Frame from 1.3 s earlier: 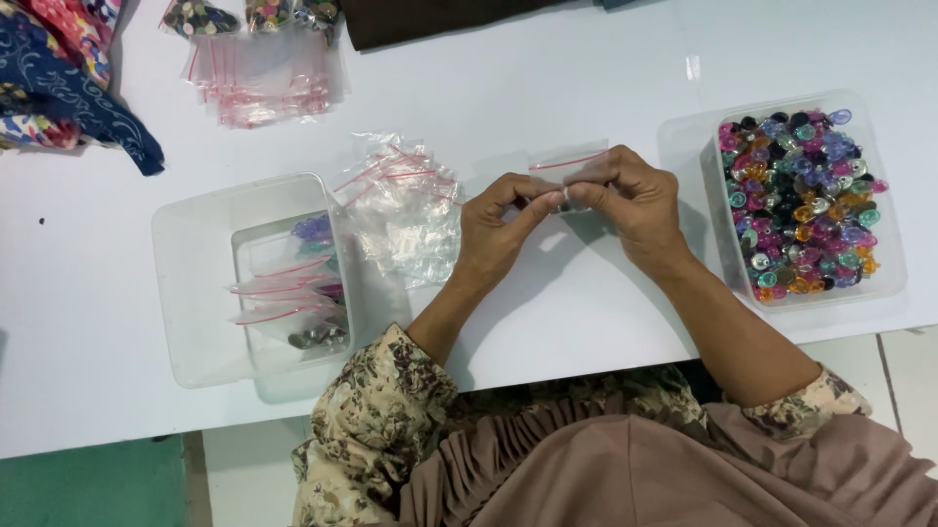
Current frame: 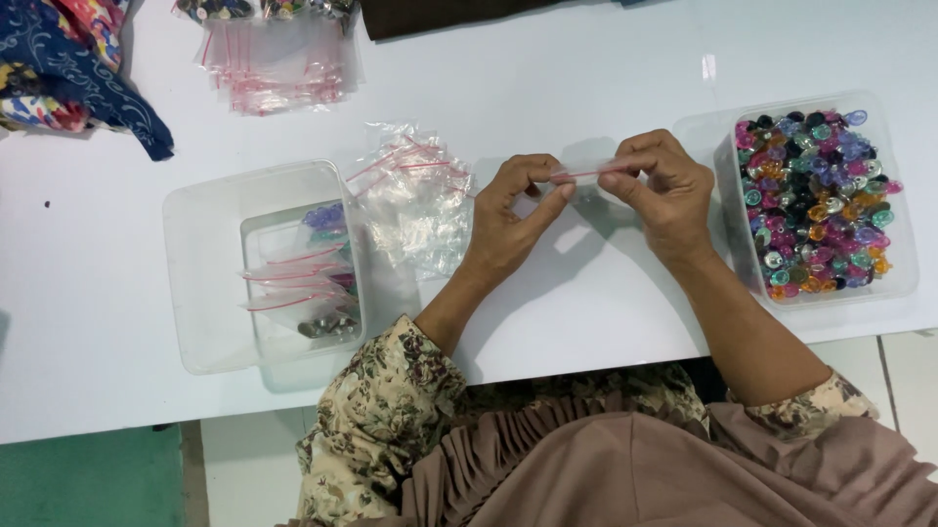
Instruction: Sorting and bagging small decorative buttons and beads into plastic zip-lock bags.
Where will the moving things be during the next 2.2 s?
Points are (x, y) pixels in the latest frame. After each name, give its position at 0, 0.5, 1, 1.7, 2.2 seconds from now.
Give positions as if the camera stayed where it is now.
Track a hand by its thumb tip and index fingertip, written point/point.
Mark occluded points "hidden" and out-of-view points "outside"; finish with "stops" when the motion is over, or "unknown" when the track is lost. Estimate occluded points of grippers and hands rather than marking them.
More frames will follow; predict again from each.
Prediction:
small clear zip-lock bag with red seal: (591, 179) (591, 182) (591, 193) (597, 199) (592, 207)
left hand: (570, 190)/(565, 178) (572, 193)/(569, 179) (577, 199)/(577, 187) (575, 201)/(576, 195) (578, 205)/(575, 198)
right hand: (600, 175)/(606, 163) (601, 180)/(606, 170) (584, 202)/(590, 179) (577, 208)/(578, 194) (554, 218)/(558, 209)

